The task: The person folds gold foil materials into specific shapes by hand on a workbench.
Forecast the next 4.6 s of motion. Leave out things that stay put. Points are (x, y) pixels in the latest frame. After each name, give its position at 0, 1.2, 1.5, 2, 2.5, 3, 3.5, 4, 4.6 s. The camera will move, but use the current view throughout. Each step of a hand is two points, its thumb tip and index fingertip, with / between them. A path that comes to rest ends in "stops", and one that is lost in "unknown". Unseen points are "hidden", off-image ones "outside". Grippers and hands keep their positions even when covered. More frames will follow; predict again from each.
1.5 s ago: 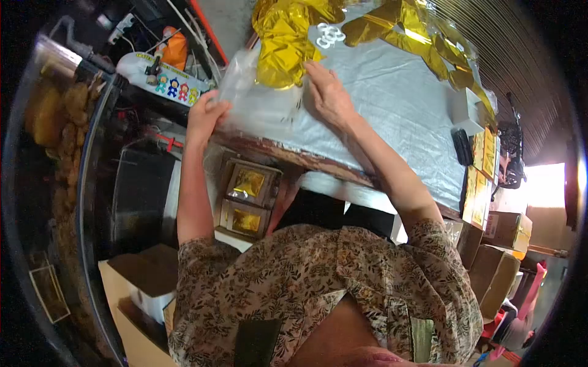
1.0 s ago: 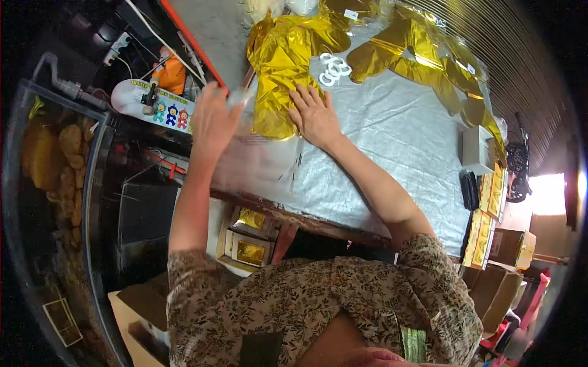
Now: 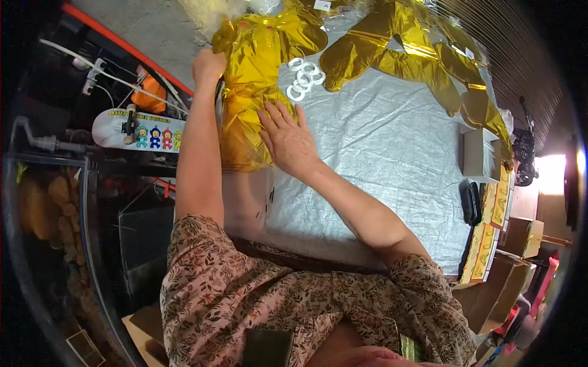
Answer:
clear plastic bag with printed text: (246, 188) (246, 188) (246, 188) (246, 188) (239, 177) (237, 183) (235, 193) (239, 191) (238, 196)
crumpled gold foil letter balloon: (253, 78) (259, 70) (260, 49) stops
left hand: (225, 50)/(215, 57) (271, 42)/(258, 45) (254, 21)/(246, 26) (229, 70)/(220, 53) (215, 167)/(189, 148) (214, 145)/(206, 124) (215, 144)/(213, 130) (224, 151)/(217, 135) (400, 85)/(398, 81)
right hand: (263, 133)/(263, 111) (272, 128)/(270, 104) (270, 125)/(272, 101) (269, 126)/(270, 104) (266, 152)/(271, 132) (267, 146)/(273, 127) (268, 162)/(269, 144) (269, 159)/(266, 143) (395, 184)/(395, 162)

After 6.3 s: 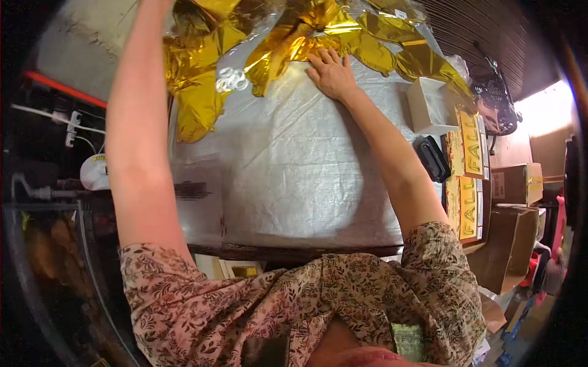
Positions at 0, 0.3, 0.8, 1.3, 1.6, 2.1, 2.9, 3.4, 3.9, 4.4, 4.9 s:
crumpled gold foil letter balloon: (195, 78) (195, 78) (195, 78) (195, 78) (195, 78) (195, 78) (195, 78) (195, 78) (195, 78) (195, 78) (196, 99)
gold foil letter A balloon: (312, 32) (304, 38) (312, 133) (291, 233) (300, 260) (315, 195) (319, 170) (323, 175) (321, 174) (322, 184) (313, 188)
left hand: outside outside (337, 159)/(327, 142) (342, 295)/(384, 273) (364, 295)/(418, 281) (321, 149)/(340, 101) (257, 147)/(248, 154) (271, 121)/(277, 113) (270, 134)/(258, 115) (206, 133)/(203, 123) (198, 128)/(196, 125)
right hand: (306, 70)/(309, 54) (311, 73)/(312, 53) (350, 185)/(420, 76) (410, 309)/(371, 205) (382, 262)/(337, 179) (370, 148)/(369, 140) (332, 197)/(328, 168) (331, 198)/(330, 168) (332, 198)/(329, 169) (332, 214)/(329, 182) (253, 167)/(240, 140)

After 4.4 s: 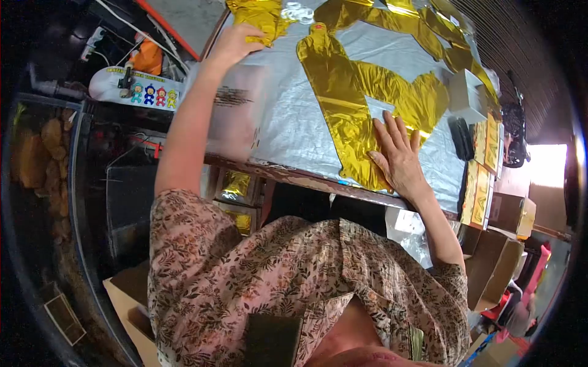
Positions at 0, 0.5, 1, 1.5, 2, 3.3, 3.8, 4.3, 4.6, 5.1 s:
crumpled gold foil letter balloon: (257, 14) (252, 16) (245, 14) (248, 13) (251, 18) (255, 11) stops
gold foil letter L balloon: (446, 26) (446, 26) (446, 26) (446, 26) (446, 26) hidden (355, 21) (375, 73) (383, 71) (416, 59)
left hand: (264, 44)/(262, 36) (254, 41)/(250, 40) (247, 19)/(246, 18) (248, 53)/(248, 47) (242, 26)/(245, 28) unknown
right hand: (373, 152)/(379, 120) (314, 81)/(310, 51) (264, 35)/(263, 15) (255, 19)/(259, 20) (258, 17)/(261, 20) unknown

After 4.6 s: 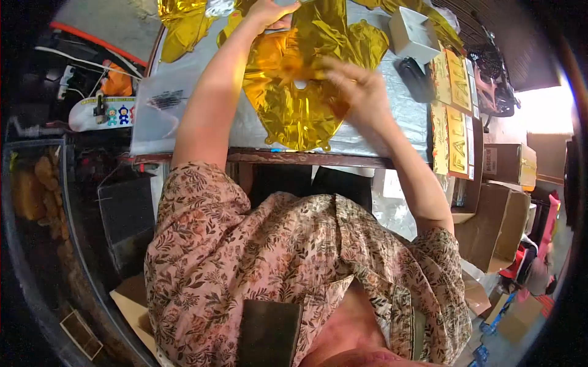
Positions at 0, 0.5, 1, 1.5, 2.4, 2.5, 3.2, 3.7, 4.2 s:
gold foil letter L balloon: (323, 37) (349, 16) (353, 42) (320, 71) (313, 85) (314, 83) (321, 65) stops
left hand: outside/(288, 17) outside/(312, 2) outside (273, 26)/(268, 12) (275, 60)/(270, 44) (274, 61)/(271, 44) (261, 54)/(255, 40) (288, 66)/(287, 46) (291, 70)/(289, 51)
right hand: (337, 73)/(330, 63) (384, 1)/outside (372, 96)/(355, 80) (322, 130)/(317, 112) (308, 122)/(302, 96) unknown

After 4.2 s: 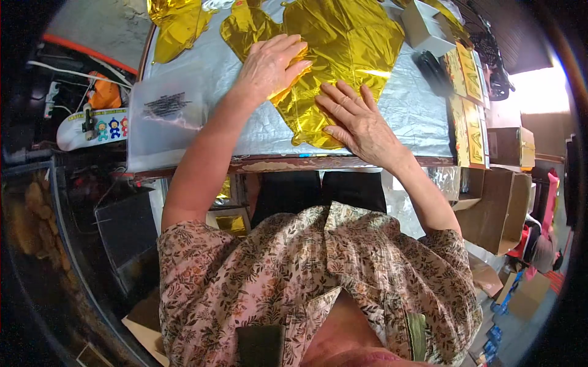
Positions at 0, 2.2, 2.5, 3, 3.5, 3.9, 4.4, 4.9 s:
right hand: (329, 129)/(320, 98) outside (347, 51)/(346, 34) (337, 78)/(336, 55) stops

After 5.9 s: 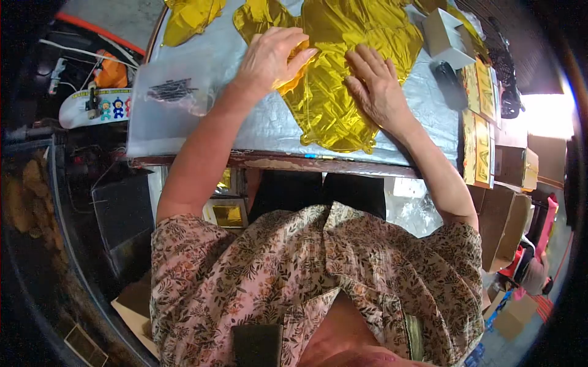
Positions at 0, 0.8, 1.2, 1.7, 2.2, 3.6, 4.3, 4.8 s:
gold foil letter L balloon: (458, 14) (458, 14) (458, 14) (458, 14) (458, 14) (470, 24) (474, 30) (453, 8)
left hand: (312, 52)/(305, 36) (313, 56)/(308, 39) (314, 57)/(308, 40) (314, 57)/(308, 39) (315, 56)/(309, 39) (482, 49)/(478, 47) (474, 18)/(470, 19) outside
right hand: (351, 80)/(353, 53) (350, 80)/(352, 53) (351, 79)/(355, 51) (351, 80)/(356, 52) (350, 79)/(356, 52) (505, 121)/(506, 108) (490, 48)/(492, 41) (452, 8)/outside

